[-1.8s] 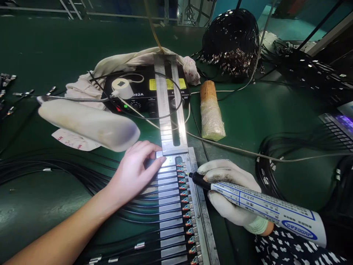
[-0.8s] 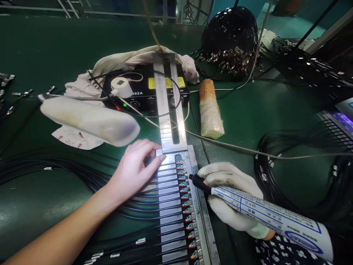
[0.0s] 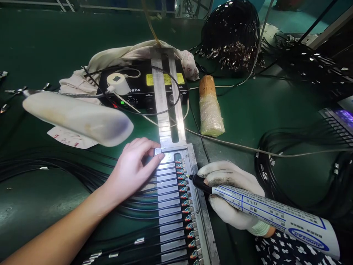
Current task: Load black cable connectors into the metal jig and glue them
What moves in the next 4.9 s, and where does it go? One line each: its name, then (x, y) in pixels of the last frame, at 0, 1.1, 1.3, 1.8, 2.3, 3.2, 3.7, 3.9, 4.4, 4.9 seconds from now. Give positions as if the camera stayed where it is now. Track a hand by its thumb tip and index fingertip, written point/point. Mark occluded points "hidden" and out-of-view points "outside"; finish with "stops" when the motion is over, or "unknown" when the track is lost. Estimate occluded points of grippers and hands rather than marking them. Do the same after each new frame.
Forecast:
white and blue glue tube with black nozzle: (264, 211) (276, 227) (267, 222) (268, 221) (269, 220) (268, 221) (268, 222) (268, 221) (273, 233) (274, 235)
right hand: (211, 196)/(206, 186) (217, 209)/(213, 194) (212, 207)/(208, 194) (213, 205)/(208, 192) (214, 204)/(209, 193) (212, 205)/(208, 193) (214, 205)/(208, 195) (215, 204)/(209, 195) (215, 215)/(209, 202) (218, 213)/(210, 204)

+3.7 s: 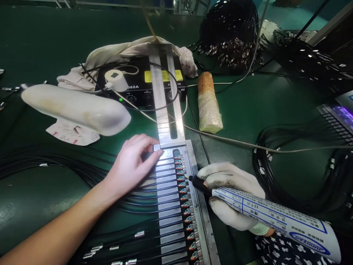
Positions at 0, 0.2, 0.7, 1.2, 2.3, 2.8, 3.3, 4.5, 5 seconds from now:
white and blue glue tube with black nozzle: (264, 212) (264, 211) (268, 222) (269, 223) (266, 218) (269, 220) (273, 230) stops
right hand: (212, 198)/(206, 188) (213, 196)/(207, 188) (212, 207)/(207, 194) (216, 205)/(208, 196) (215, 202)/(209, 193) (216, 207)/(212, 194) (217, 212)/(210, 200) stops

